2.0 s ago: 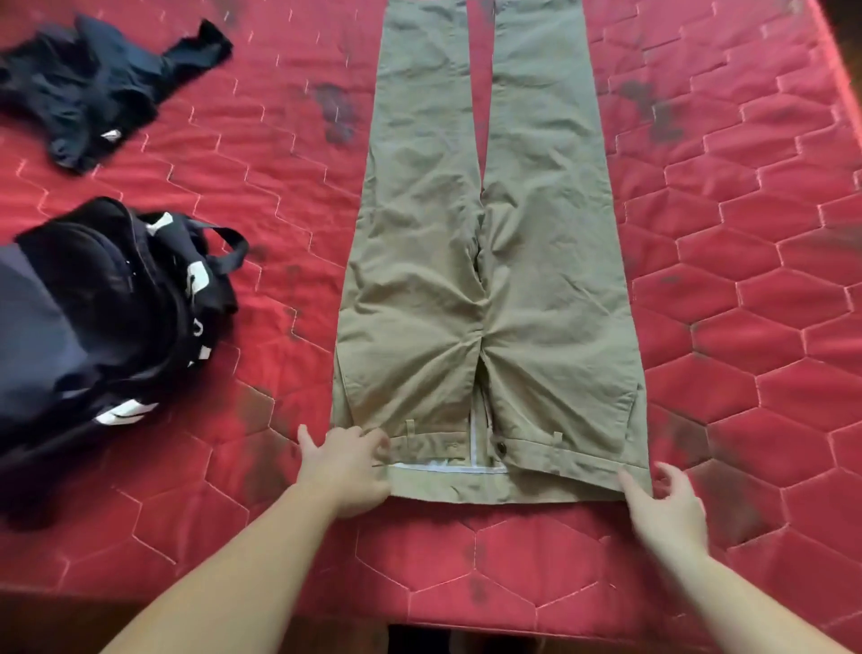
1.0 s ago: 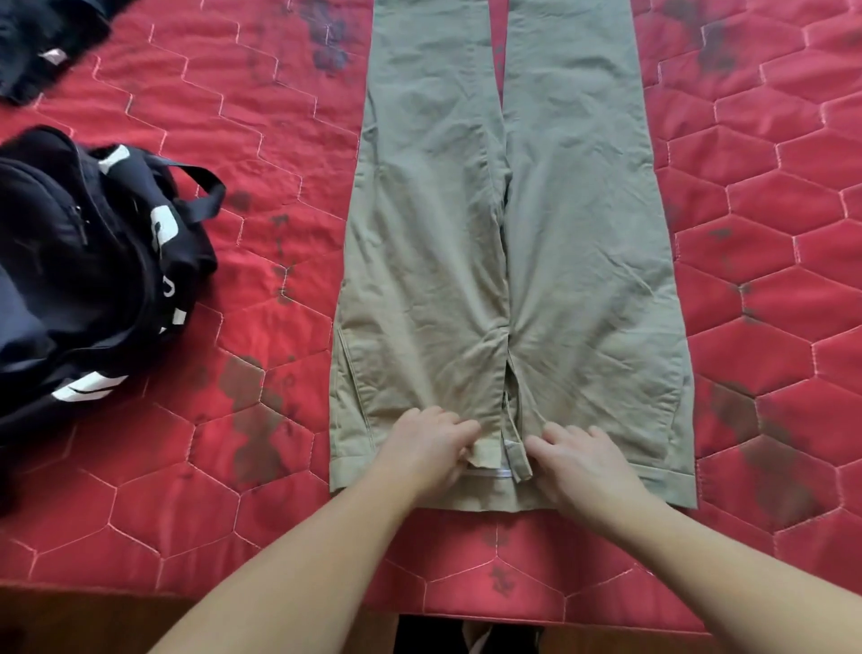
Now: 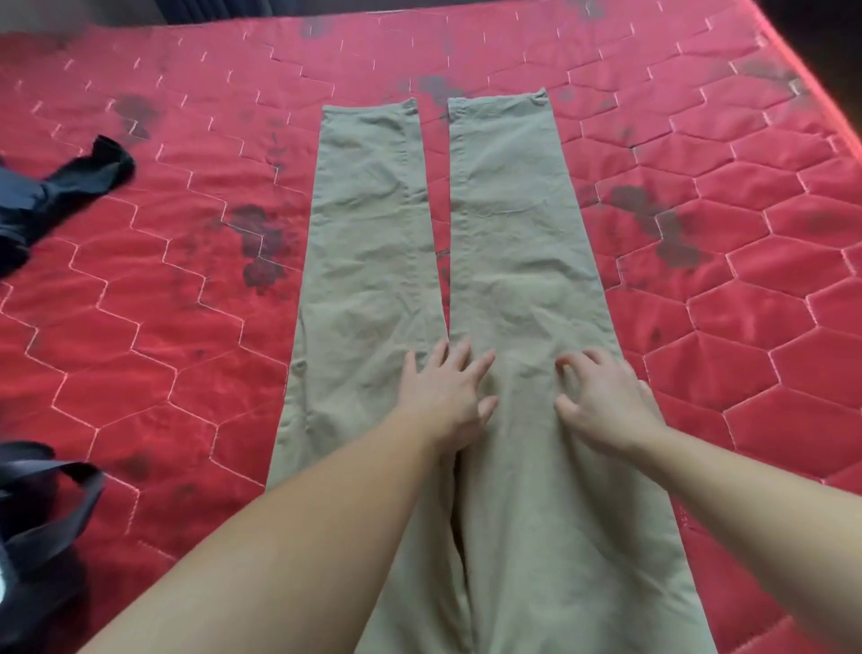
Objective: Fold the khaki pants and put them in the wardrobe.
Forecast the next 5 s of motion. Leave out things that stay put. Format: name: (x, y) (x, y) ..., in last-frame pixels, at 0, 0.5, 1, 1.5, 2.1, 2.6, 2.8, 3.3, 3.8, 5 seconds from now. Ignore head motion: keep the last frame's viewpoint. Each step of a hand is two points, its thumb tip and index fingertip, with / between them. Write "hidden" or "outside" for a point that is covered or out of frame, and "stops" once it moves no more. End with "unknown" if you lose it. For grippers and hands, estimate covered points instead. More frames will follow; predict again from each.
khaki pants: (465, 391) (449, 351) (466, 368) (460, 394) (464, 434) (468, 432) (460, 435) (462, 472) (466, 491) (457, 449)
left hand: (496, 392)/(492, 345) (511, 315)/(494, 265) (499, 300)/(485, 270) (489, 323)/(492, 309) (479, 343)/(491, 351) (543, 514)/(534, 496) (528, 530)/(528, 512) outside outside (323, 285)/(312, 287)
right hand: (560, 392)/(557, 361) (554, 213)/(571, 212) (549, 223)/(557, 223) (560, 326)/(564, 336) (635, 456)/(609, 478) (579, 506)/(582, 496) (628, 505)/(621, 495) outside outside (400, 263)/(428, 273)

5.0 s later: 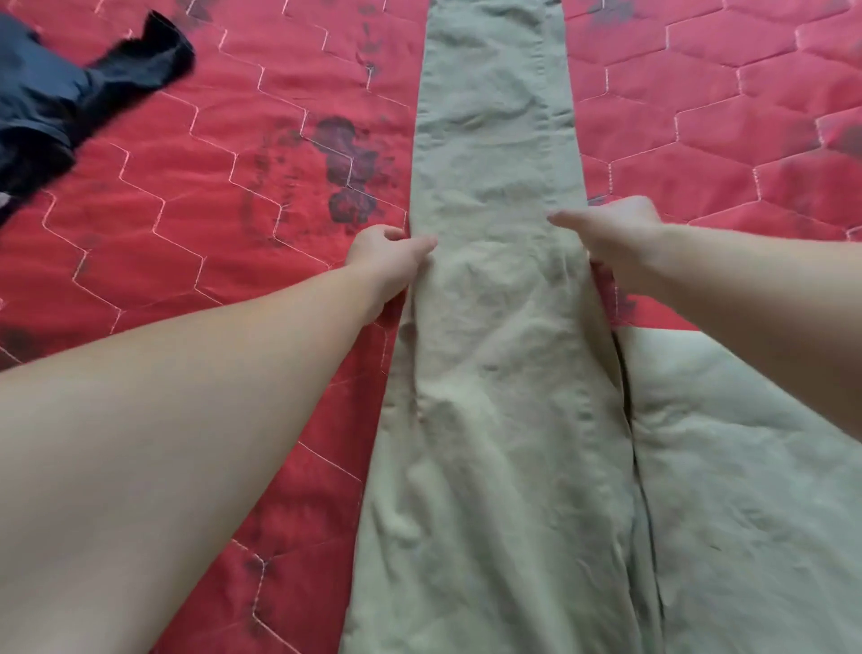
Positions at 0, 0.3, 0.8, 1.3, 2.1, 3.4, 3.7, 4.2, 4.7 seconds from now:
khaki pants: (552, 445) (563, 437) (577, 454) (590, 491) outside outside outside outside outside
left hand: (434, 233)/(413, 234) (428, 257)/(422, 253) (442, 226)/(437, 230) (421, 352)/(440, 323) (454, 530)/(448, 552) outside outside outside outside
right hand: (541, 211)/(581, 230) (563, 154)/(575, 150) (546, 324)/(560, 333) (603, 261)/(630, 295) (579, 623)/(555, 527) outside outside outside outside

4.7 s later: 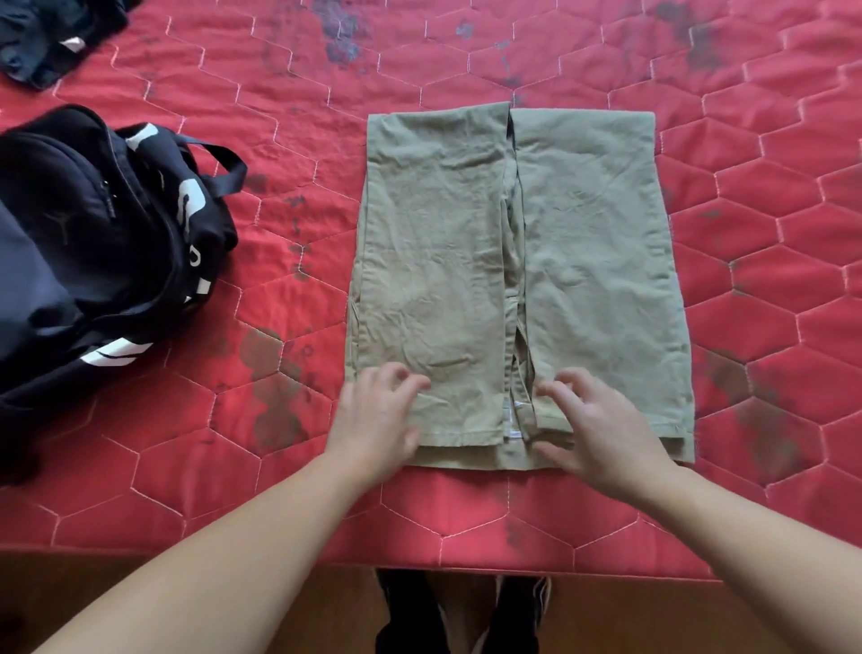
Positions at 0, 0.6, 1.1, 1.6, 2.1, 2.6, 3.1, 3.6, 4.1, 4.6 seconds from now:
khaki pants: (516, 283) (521, 278) (541, 278) (525, 228) (517, 226) (511, 221) (513, 213) (513, 213) (510, 220) (494, 118)
left hand: (414, 426)/(428, 378) (444, 419)/(479, 399) (451, 326)/(462, 332) (443, 181)/(450, 180) (439, 168)/(445, 170) (434, 150)/(435, 150) (537, 191)/(523, 158) (545, 222)/(543, 185) (576, 254)/(573, 216) (557, 97)/(554, 124)
right hand: (533, 445)/(536, 391) (594, 431)/(564, 411) (630, 332)/(635, 337) (599, 188)/(603, 190) (561, 162)/(571, 168) (553, 142)/(558, 143) (548, 154)/(545, 143) (559, 218)/(560, 195) (643, 251)/(656, 256) (514, 146)/(517, 125)

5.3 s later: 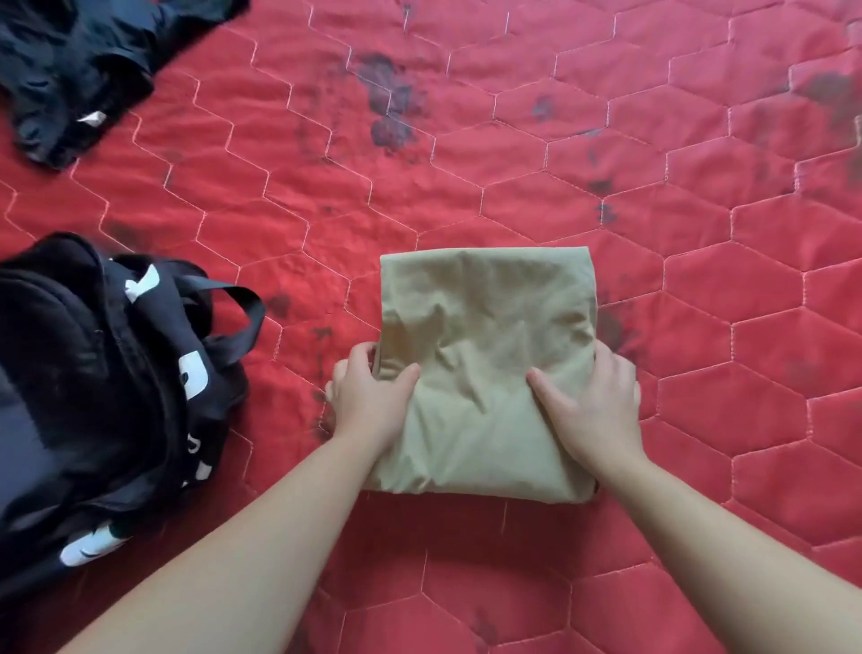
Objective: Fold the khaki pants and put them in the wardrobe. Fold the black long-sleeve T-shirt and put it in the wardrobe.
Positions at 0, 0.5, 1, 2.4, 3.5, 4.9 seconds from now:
left hand: (414, 366)/(385, 355) (409, 322)/(416, 356) unknown
right hand: (530, 370)/(582, 341) (537, 331)/(537, 329) unknown

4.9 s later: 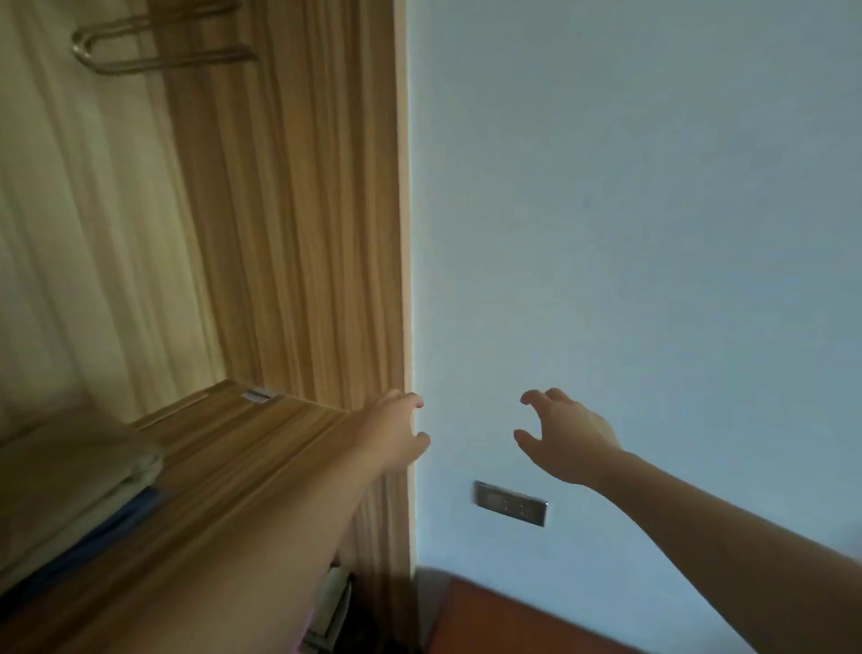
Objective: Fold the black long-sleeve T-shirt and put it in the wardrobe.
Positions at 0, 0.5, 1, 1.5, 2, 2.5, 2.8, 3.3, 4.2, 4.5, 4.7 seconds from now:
left hand: (426, 428)/(421, 396) outside unknown
right hand: (513, 422)/(519, 389) outside unknown

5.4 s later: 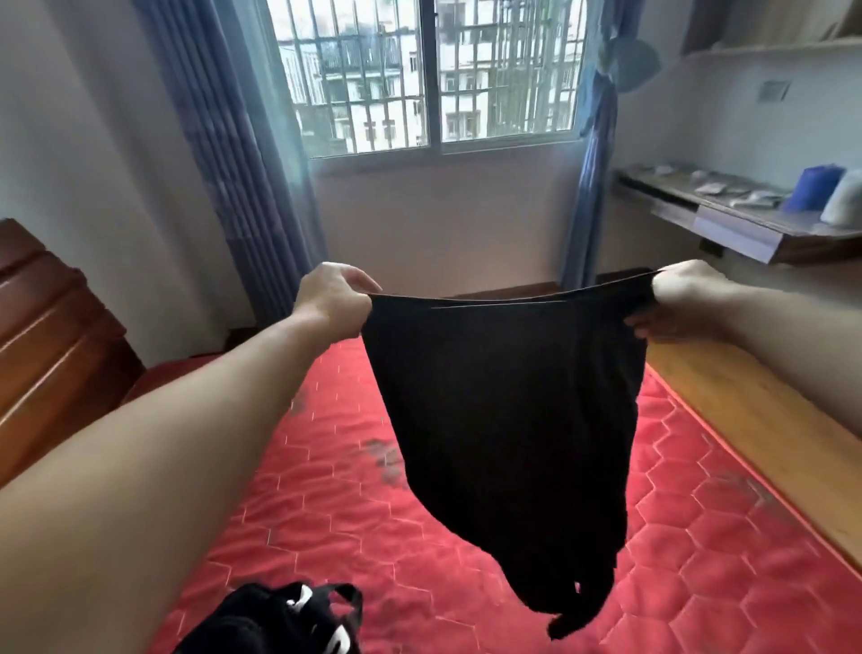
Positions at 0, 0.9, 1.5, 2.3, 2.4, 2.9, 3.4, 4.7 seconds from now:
black long-sleeve T-shirt: (512, 425) (498, 307) (499, 493) (489, 525) (488, 524) (509, 535) (509, 535) (501, 522)
left hand: (362, 307)/(383, 296) (455, 229)/(469, 236) (477, 599)/(475, 605) (563, 643)/(553, 626) (567, 644)/(557, 626) (490, 515)/(491, 496) (458, 488)/(448, 472) (451, 475)/(437, 467)
right hand: (648, 303)/(628, 305) (628, 222)/(605, 225) (586, 574)/(594, 581) (596, 619)/(621, 632) (611, 625)/(629, 637) (532, 501)/(541, 509) (446, 432)/(457, 440) (514, 439)/(521, 424)

